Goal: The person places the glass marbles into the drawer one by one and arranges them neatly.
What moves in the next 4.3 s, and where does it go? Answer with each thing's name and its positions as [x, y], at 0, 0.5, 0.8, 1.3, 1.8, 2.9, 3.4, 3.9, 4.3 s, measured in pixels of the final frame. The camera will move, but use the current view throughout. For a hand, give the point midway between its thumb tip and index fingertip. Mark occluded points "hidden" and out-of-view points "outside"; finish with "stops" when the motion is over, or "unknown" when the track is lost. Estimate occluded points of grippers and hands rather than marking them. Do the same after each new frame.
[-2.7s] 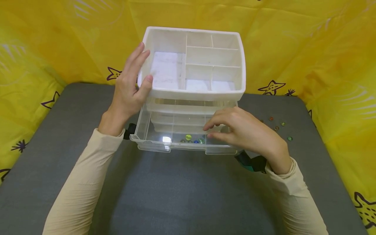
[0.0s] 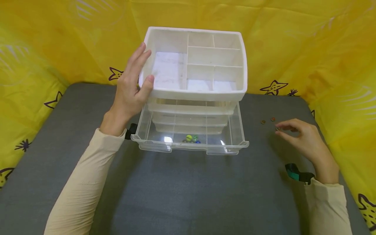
green glass marble: hidden hidden [292, 139] [292, 139] [292, 139] [279, 134] [277, 130] [272, 121] [268, 115]
right hand: [277, 132] [282, 135] [282, 137] [286, 140] [288, 141] [277, 137] [275, 133] [272, 125] [266, 120]

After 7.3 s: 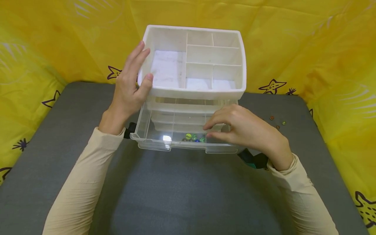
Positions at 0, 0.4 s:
right hand: [204, 135] [209, 127]

